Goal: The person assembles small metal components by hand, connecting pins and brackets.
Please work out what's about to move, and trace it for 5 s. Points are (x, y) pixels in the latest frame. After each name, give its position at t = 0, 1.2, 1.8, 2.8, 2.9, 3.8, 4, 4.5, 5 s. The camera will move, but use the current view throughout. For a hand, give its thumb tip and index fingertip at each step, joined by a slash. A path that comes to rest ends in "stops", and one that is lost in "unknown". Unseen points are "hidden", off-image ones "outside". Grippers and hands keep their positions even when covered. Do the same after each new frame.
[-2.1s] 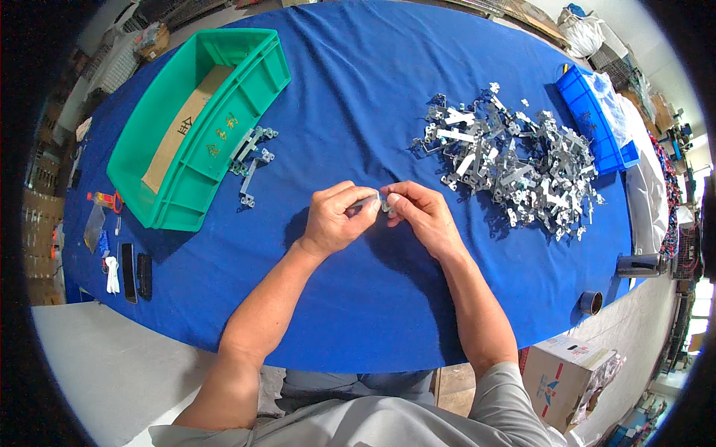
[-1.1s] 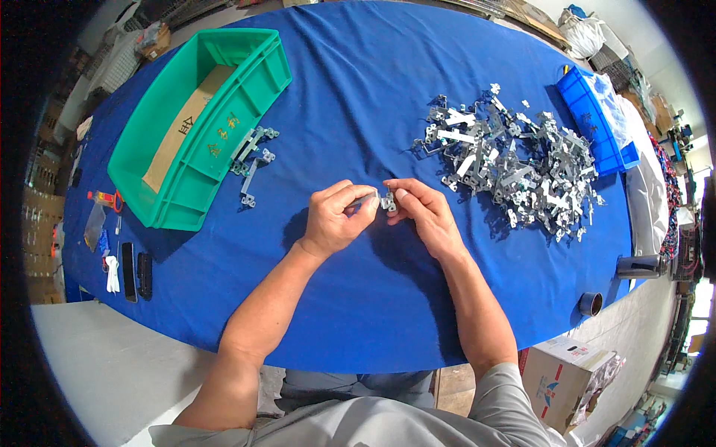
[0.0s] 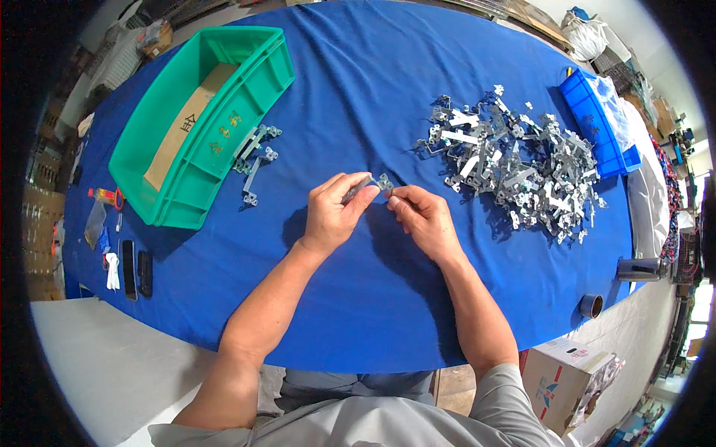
silver metal bracket: (362, 187) (369, 190) (371, 193) (365, 188) (365, 188) (371, 192) (364, 187) (366, 189) (374, 196)
thin metal pin: (389, 192) (395, 193) (391, 190) (391, 193) (391, 193) (404, 183) (394, 188) (392, 193) (403, 184)
left hand: (376, 188)/(368, 177) (378, 198)/(376, 177) (380, 200)/(379, 178) (375, 195)/(372, 175) (374, 195)/(372, 174) (379, 199)/(378, 180) (373, 193)/(370, 175) (377, 196)/(374, 175) (384, 203)/(382, 183)
right hand: (392, 199)/(389, 200) (394, 198)/(397, 194) (396, 199)/(392, 187) (394, 202)/(392, 195) (395, 202)/(392, 194) (407, 187)/(405, 183) (403, 191)/(398, 189) (395, 199)/(393, 193) (407, 186)/(404, 181)

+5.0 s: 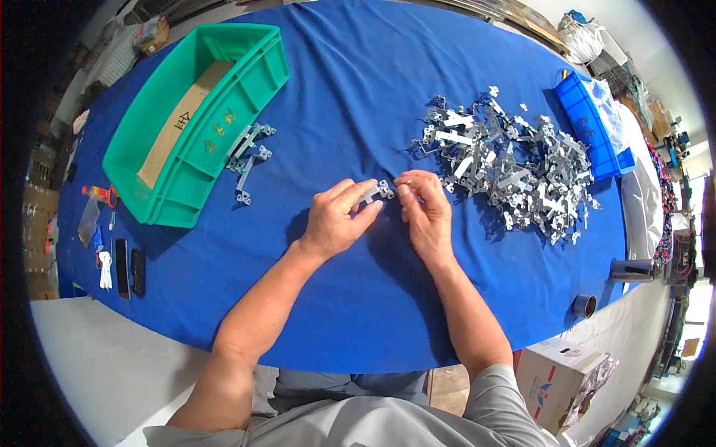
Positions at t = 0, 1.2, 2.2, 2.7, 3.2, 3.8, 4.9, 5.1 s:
silver metal bracket: (367, 196) (367, 194) (365, 196) (358, 188) (364, 194) (354, 186) (237, 173) (237, 173)
silver metal bracket: hidden hidden hidden hidden hidden hidden (452, 125) (463, 108)
thin metal pin: (396, 184) (405, 183) (387, 189) (387, 191) (385, 190) (397, 185) (372, 181) (367, 180)
left hand: (377, 203)/(375, 183) (376, 201)/(375, 180) (377, 203)/(376, 182) (370, 194)/(366, 175) (374, 201)/(372, 179) (364, 189)/(357, 171) (442, 140)/(444, 133) (448, 117)/(452, 110)
right hand: (400, 186)/(397, 181) (400, 188)/(397, 181) (391, 194)/(390, 186) (388, 198)/(385, 193) (387, 197)/(385, 191) (397, 190)/(396, 190) (370, 193)/(369, 187) (369, 191)/(368, 186)

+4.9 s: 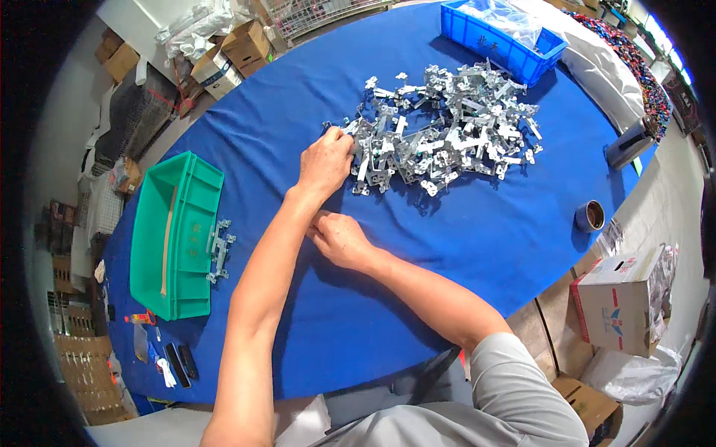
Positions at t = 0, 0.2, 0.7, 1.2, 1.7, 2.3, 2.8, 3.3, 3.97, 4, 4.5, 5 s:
silver metal bracket: (348, 136) (334, 121) (284, 237) (299, 239) stops
thin metal pin: (308, 220) (304, 222) (302, 223) (313, 221) (319, 225) stops
left hand: (348, 153)/(347, 147) (327, 138)/(327, 129) (275, 224)/(278, 207) (289, 229)/(296, 221) (296, 230)/(302, 220) (310, 236)/(308, 229) (306, 235)/(300, 229) stops
right hand: (310, 230)/(310, 225) (309, 230)/(308, 226) (307, 229)/(310, 226) (320, 225)/(319, 222) (322, 231)/(321, 226) (325, 224)/(318, 223) (327, 224)/(326, 224) stops

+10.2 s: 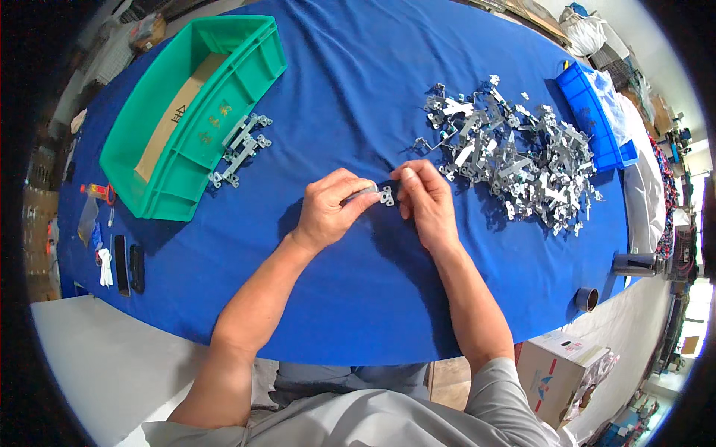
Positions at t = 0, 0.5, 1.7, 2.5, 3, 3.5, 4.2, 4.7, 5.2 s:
silver metal bracket: (365, 192) (359, 182) (357, 180) (367, 194) (350, 177) (357, 181) (351, 177) (356, 183) (351, 178)
thin metal pin: (394, 175) (386, 183) (387, 180) (391, 181) (381, 185) (383, 177) stops
left hand: (375, 198)/(373, 188) (369, 184)/(364, 174) (369, 187)/(365, 176) (377, 197)/(373, 187) (360, 175)/(358, 171) stops
right hand: (402, 173)/(391, 177) (387, 187)/(380, 187) (393, 181)/(387, 186) (396, 177)/(387, 182) (384, 192)/(379, 190) (385, 187)/(383, 180) (384, 189)/(380, 186) (384, 186)/(384, 181) (390, 182)/(385, 184)

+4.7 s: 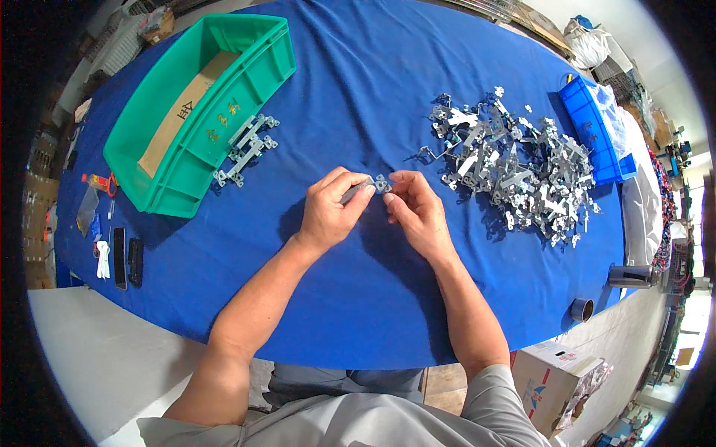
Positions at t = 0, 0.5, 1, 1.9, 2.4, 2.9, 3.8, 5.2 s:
right hand: (387, 192)/(387, 187) (393, 189)/(387, 190) (387, 193)/(386, 188) (388, 194)/(384, 192) (386, 192)/(387, 184) (391, 190)/(385, 191) (402, 183)/(398, 181) (388, 192)/(384, 188)

